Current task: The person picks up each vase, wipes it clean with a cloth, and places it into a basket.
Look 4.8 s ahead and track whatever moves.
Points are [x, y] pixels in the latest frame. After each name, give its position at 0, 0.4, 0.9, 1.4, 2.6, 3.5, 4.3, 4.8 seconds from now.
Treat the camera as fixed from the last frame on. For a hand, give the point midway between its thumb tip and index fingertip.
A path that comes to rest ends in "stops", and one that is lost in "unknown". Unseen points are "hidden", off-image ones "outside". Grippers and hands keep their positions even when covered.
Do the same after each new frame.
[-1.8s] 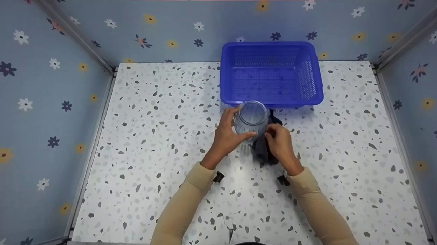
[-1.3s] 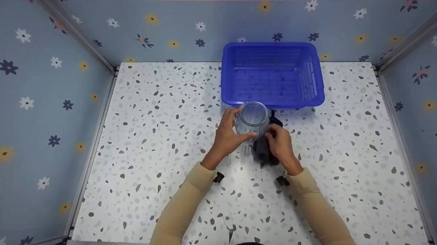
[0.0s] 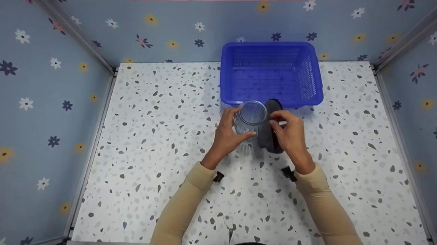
dark grey cloth: [269, 128] [267, 132] [264, 141] [265, 139] [268, 130] [263, 144] [268, 131] [267, 129]
right hand: [265, 115] [266, 121] [260, 129] [263, 126] [265, 118] [258, 132] [267, 118] [264, 115]

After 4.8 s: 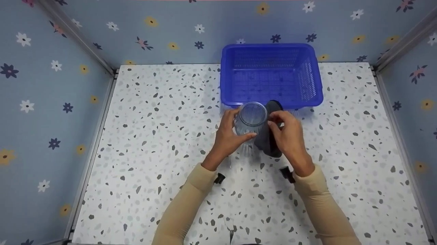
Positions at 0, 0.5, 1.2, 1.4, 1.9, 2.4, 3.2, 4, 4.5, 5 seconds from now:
dark grey cloth: [268, 130] [266, 135] [263, 145] [263, 144] [266, 138] [268, 132] [267, 131] [266, 133] [266, 131] [265, 134]
right hand: [265, 116] [266, 122] [258, 133] [258, 132] [265, 124] [266, 118] [266, 119] [263, 121] stops

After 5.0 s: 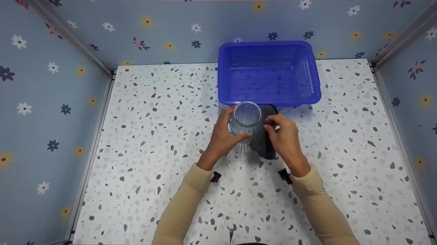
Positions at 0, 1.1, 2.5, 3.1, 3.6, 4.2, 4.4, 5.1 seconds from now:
dark grey cloth: [263, 133] [261, 144] [262, 135] [258, 145] [260, 145] [263, 131] [263, 131] [262, 135]
right hand: [260, 120] [257, 130] [261, 122] [254, 134] [257, 130] [259, 116] [258, 116] [261, 123]

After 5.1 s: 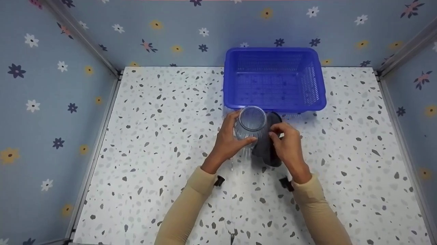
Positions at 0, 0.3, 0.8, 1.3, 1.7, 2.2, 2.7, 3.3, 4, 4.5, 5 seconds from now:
dark grey cloth: [266, 140] [265, 146] [263, 149] [266, 141] [268, 135] [268, 136] [264, 147] [263, 148] [268, 134] [268, 137] [265, 147]
right hand: [265, 128] [263, 132] [259, 136] [265, 127] [264, 120] [265, 123] [262, 132] [261, 134] [264, 119] [267, 124] [261, 132]

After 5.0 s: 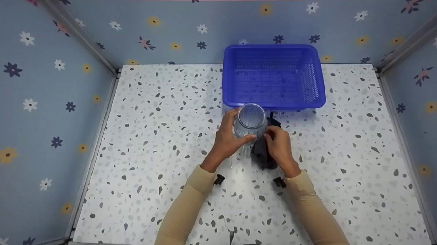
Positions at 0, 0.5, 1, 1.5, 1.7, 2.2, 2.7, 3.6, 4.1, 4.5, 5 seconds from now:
dark grey cloth: [264, 144] [264, 143] [268, 133] [268, 133] [268, 133] [266, 139] [263, 146] [268, 132] [267, 132] [268, 132] [266, 139]
right hand: [261, 129] [262, 127] [265, 118] [263, 116] [264, 117] [264, 124] [260, 130] [264, 117] [263, 118] [264, 119] [264, 125]

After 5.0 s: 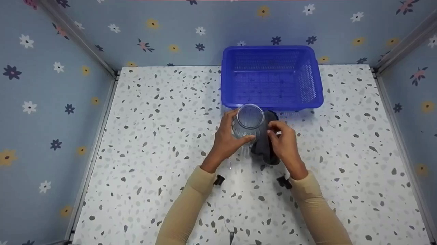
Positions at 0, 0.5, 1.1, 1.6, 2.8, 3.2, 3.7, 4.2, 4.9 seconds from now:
right hand: [263, 125] [257, 134] [264, 124] [261, 118] [258, 134] [260, 129] [263, 119] [263, 119] [261, 122]

